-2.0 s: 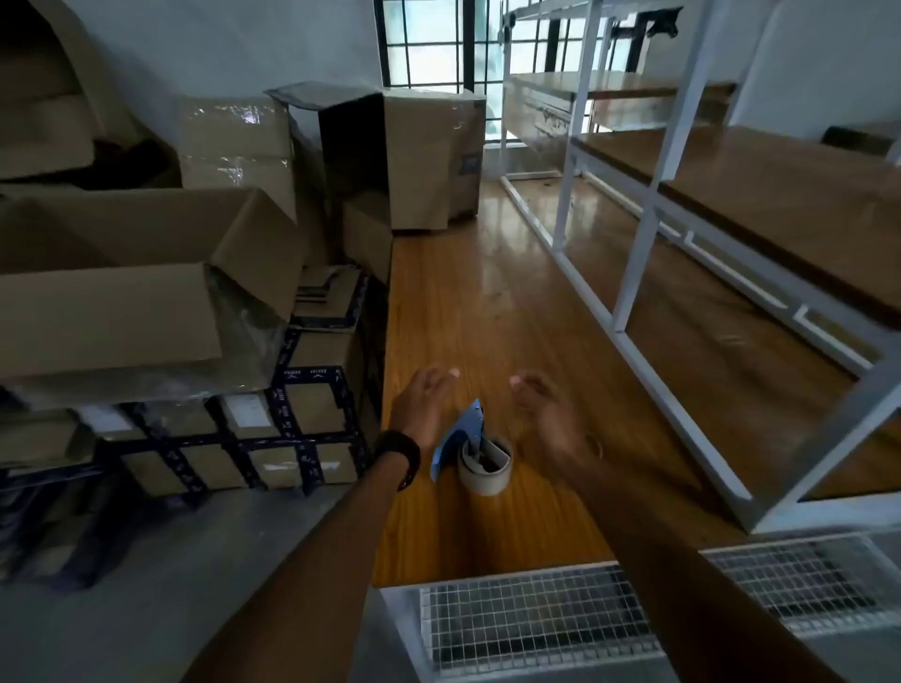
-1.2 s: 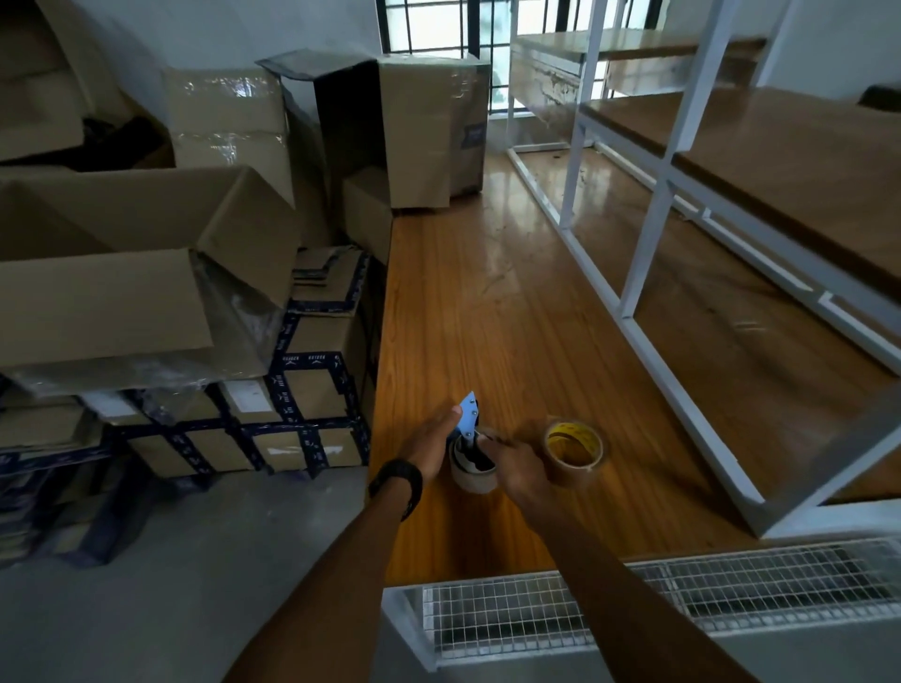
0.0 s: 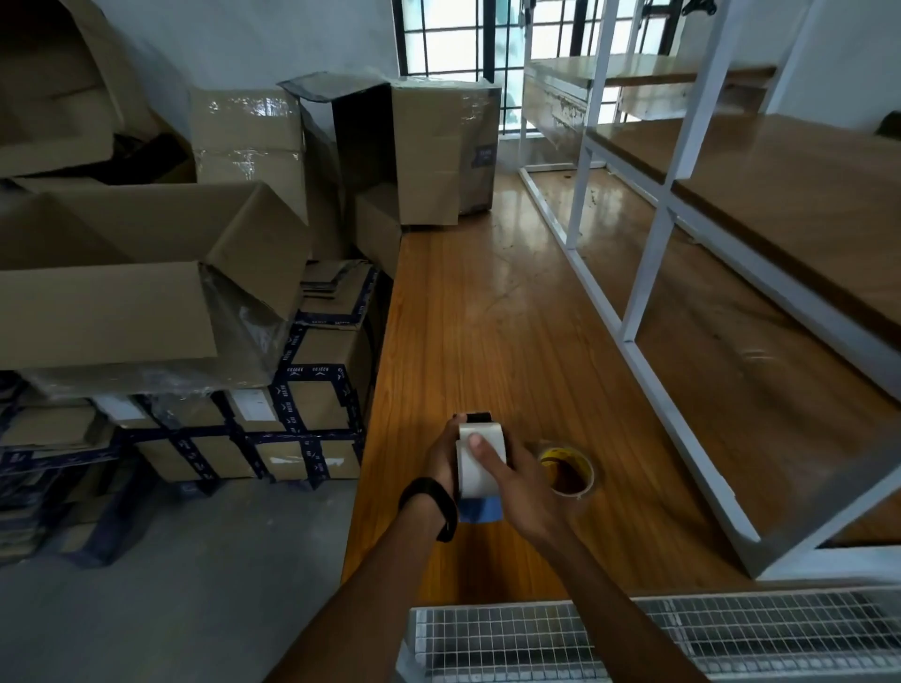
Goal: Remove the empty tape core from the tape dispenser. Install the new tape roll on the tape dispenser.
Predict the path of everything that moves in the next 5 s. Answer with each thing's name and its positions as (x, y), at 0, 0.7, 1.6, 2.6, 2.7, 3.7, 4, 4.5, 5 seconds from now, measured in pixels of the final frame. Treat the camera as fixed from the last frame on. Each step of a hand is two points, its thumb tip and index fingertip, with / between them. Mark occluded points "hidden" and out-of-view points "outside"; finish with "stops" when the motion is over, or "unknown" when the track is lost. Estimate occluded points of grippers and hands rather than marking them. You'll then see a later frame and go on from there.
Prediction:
blue tape dispenser: (479, 472) (469, 458) (423, 450) (390, 445) (391, 446) (412, 446) (416, 448) (427, 447) (427, 451)
empty whitish tape core: (480, 459) (472, 468) (485, 460) (434, 433) (434, 432) (636, 419) stops
brown tape roll: (566, 475) (566, 475) (566, 475) (566, 475) (566, 475) (566, 475) (566, 475) (556, 468) (533, 459)
left hand: (466, 415)/(487, 441) (460, 416)/(481, 445) (410, 403)/(423, 421) (380, 402)/(398, 419) (378, 402)/(396, 420) (403, 403)/(414, 419) (404, 403)/(408, 415) (412, 406)/(417, 412) (413, 404)/(420, 418)
right hand: (475, 438)/(474, 425) (479, 436)/(474, 443) (487, 445)/(509, 435) (419, 456)/(443, 407) (420, 453)/(442, 407) (618, 426)/(653, 417) (556, 425)/(579, 416) (528, 491)/(559, 435) (546, 453)/(533, 444)

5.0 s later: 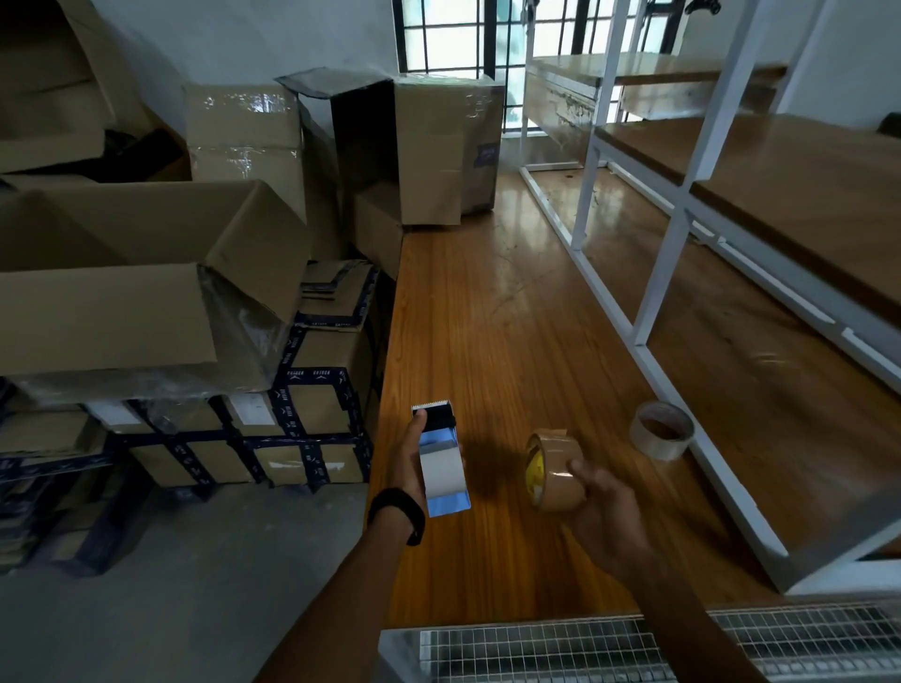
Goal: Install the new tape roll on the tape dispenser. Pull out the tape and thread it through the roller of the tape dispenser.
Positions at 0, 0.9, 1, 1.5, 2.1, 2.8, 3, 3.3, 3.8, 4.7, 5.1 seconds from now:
blue tape dispenser: (442, 462) (463, 437) (466, 437) (472, 443) (475, 448) (487, 454) (487, 455) (487, 473) (483, 439) (488, 411) (501, 424)
brown tape roll: (555, 472) (509, 450) (511, 449) (514, 458) (517, 465) (525, 469) (531, 459) (533, 450) (529, 446) (514, 453) (534, 441)
left hand: (427, 414)/(433, 427) (452, 401)/(460, 405) (456, 401)/(467, 406) (456, 402)/(473, 416) (457, 402)/(474, 414) (476, 396)/(488, 419) (467, 396)/(487, 420) (468, 419)/(499, 440) (464, 383)/(483, 414) (473, 375)/(496, 393) (509, 395)/(495, 393)
right hand: (569, 465)/(553, 455) (534, 431)/(506, 430) (530, 430)/(504, 429) (528, 437)/(511, 433) (525, 432)/(503, 439) (523, 441)/(508, 444) (498, 465)/(499, 457) (499, 469)/(503, 449) (522, 447)/(504, 438) (509, 455)/(499, 430) (518, 436)/(522, 416)

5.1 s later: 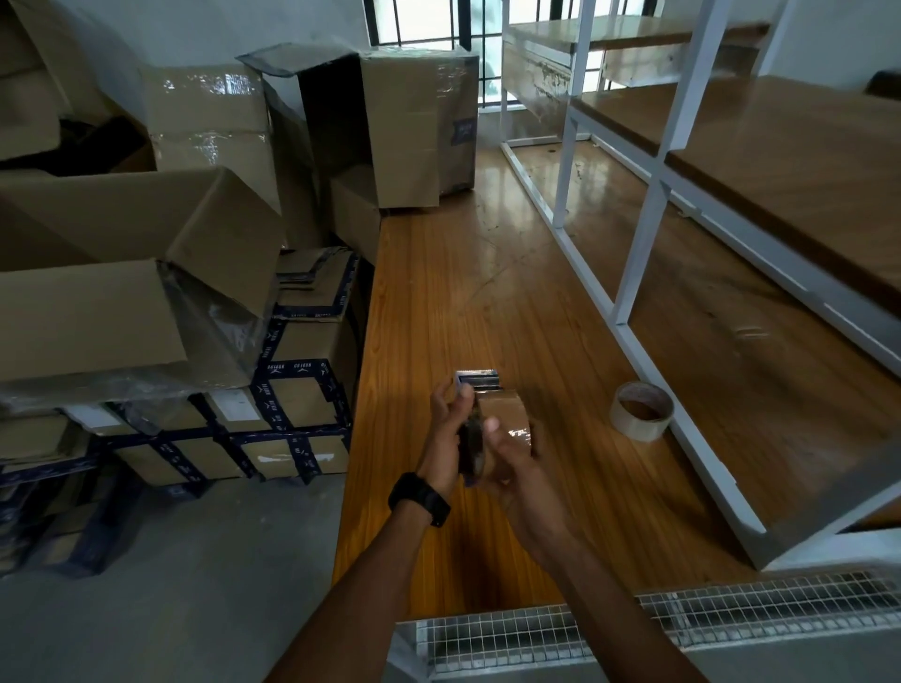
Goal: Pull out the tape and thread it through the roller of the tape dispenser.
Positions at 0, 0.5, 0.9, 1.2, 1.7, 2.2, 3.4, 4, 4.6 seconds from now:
blue tape dispenser: (472, 415) (478, 413) (476, 422) (472, 422) (470, 424) (464, 423) (460, 414) (475, 428) (465, 457)
brown tape roll: (503, 432) (500, 431) (499, 441) (495, 443) (492, 447) (492, 449) (474, 475) (480, 491) (501, 497)
left hand: (476, 386)/(467, 383) (501, 421)/(496, 393) (502, 436)/(495, 400) (498, 438)/(491, 401) (493, 446)/(489, 409) (502, 466)/(472, 378) (447, 395)/(464, 399) (461, 398)/(473, 403) (447, 398)/(482, 410)
right hand: (485, 428)/(493, 406) (525, 408)/(502, 405) (517, 406)/(503, 394) (510, 402)/(497, 399) (505, 400)/(497, 400) (508, 387)/(505, 398) (487, 426)/(481, 433) (498, 441)/(482, 443) (501, 427)/(498, 438)

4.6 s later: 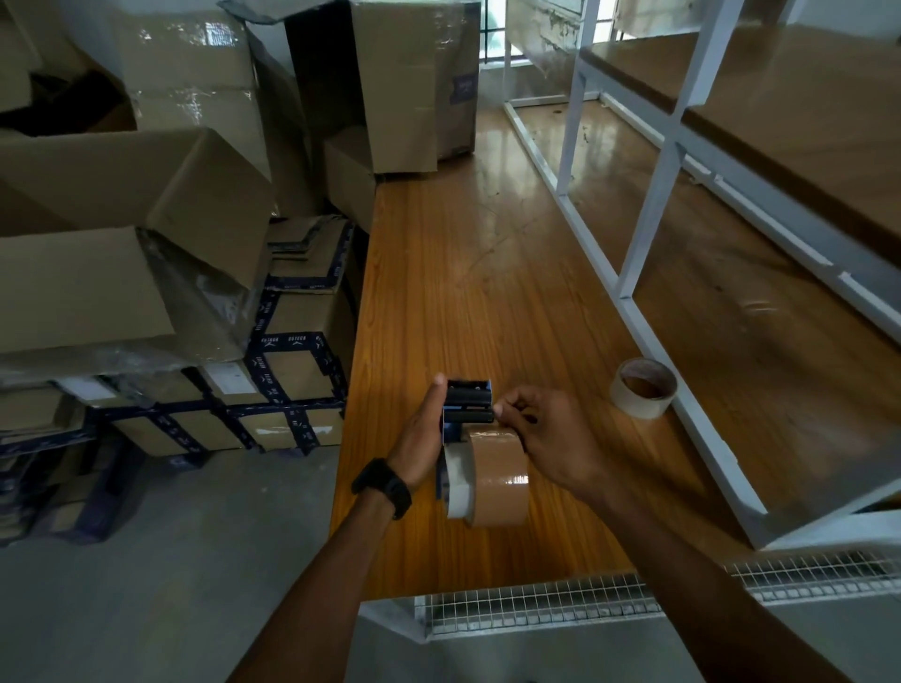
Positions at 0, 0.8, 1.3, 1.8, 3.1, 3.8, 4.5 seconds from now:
blue tape dispenser: (460, 437) (465, 479) (461, 471) (456, 452) (454, 416) (455, 414) (445, 410)
brown tape roll: (497, 477) (518, 501) (516, 497) (513, 465) (504, 442) (510, 443) (495, 463)
left hand: (441, 376)/(478, 388) (450, 425)/(479, 434) (445, 409)/(478, 418) (441, 409)/(470, 405) (451, 390)/(493, 383) (443, 385)/(486, 366) (429, 373)/(476, 375)
right hand: (497, 405)/(495, 417) (493, 429)/(489, 436) (485, 420)/(485, 415) (527, 382)/(515, 400) (458, 515)/(498, 408) (483, 475)/(512, 419) (507, 517)/(501, 466)

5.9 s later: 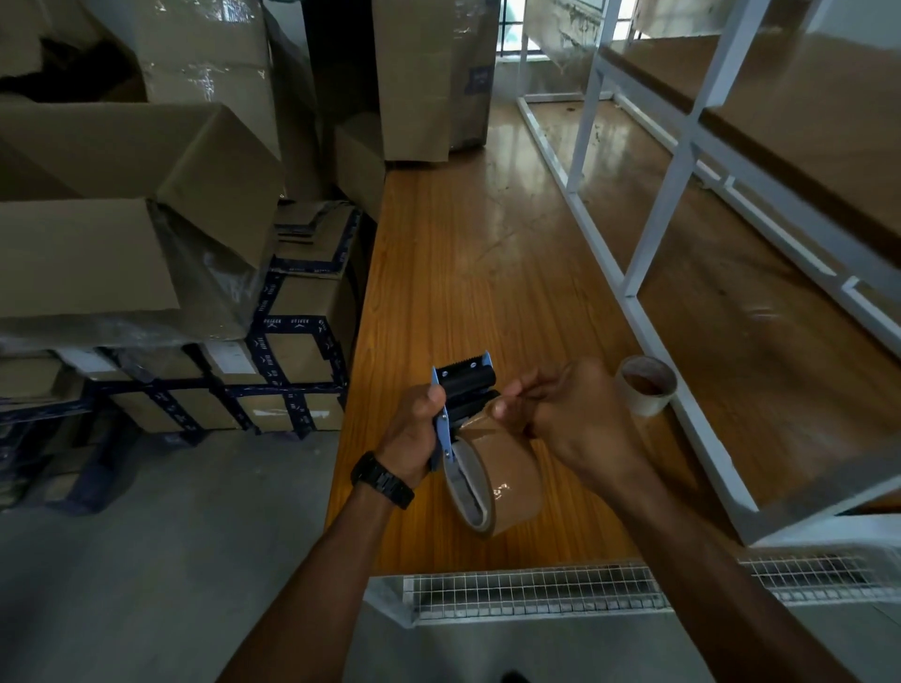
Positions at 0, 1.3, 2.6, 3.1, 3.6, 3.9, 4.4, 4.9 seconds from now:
blue tape dispenser: (460, 423) (469, 437) (473, 461) (468, 464) (476, 469) (468, 460) (447, 435) (453, 413)
brown tape roll: (498, 479) (518, 480) (524, 502) (519, 508) (524, 502) (504, 487) (495, 446) (507, 421)
left hand: (456, 378)/(494, 384) (465, 395)/(489, 394) (470, 415)/(484, 409) (455, 409)/(481, 411) (461, 420)/(491, 420) (452, 403)/(478, 405) (423, 383)/(449, 383) (418, 376)/(453, 372)
right hand: (490, 407)/(501, 399) (507, 400)/(507, 388) (502, 411)/(499, 413) (496, 417)/(492, 409) (513, 425)/(512, 422) (502, 401)/(510, 404) (509, 416)/(502, 392) (463, 486)/(524, 400)

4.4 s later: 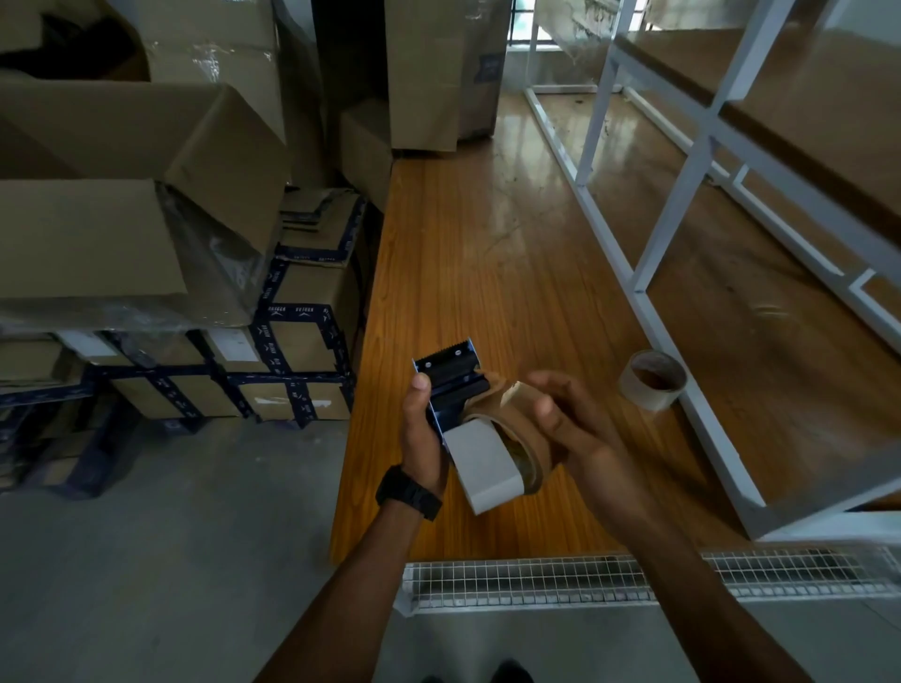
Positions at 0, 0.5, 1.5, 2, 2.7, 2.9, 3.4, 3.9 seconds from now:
blue tape dispenser: (465, 424) (471, 402) (493, 402) (487, 409) (478, 382) (472, 375) (465, 348) (482, 384)
brown tape roll: (515, 435) (529, 411) (541, 390) (529, 397) (518, 377) (514, 375) (506, 373) (521, 400)
left hand: (444, 371)/(464, 373) (439, 365)/(469, 362) (484, 352)/(486, 348) (474, 346)/(466, 342) (459, 322)/(457, 319) (458, 316)/(456, 310) (457, 314)/(459, 308) (484, 329)/(487, 335)
right hand: (532, 405)/(521, 382) (486, 474)/(545, 391) (484, 440)/(561, 377) (483, 453)/(545, 398) (472, 413)/(528, 379) (467, 406)/(514, 384) (468, 404)/(500, 376) (497, 375)/(496, 367)

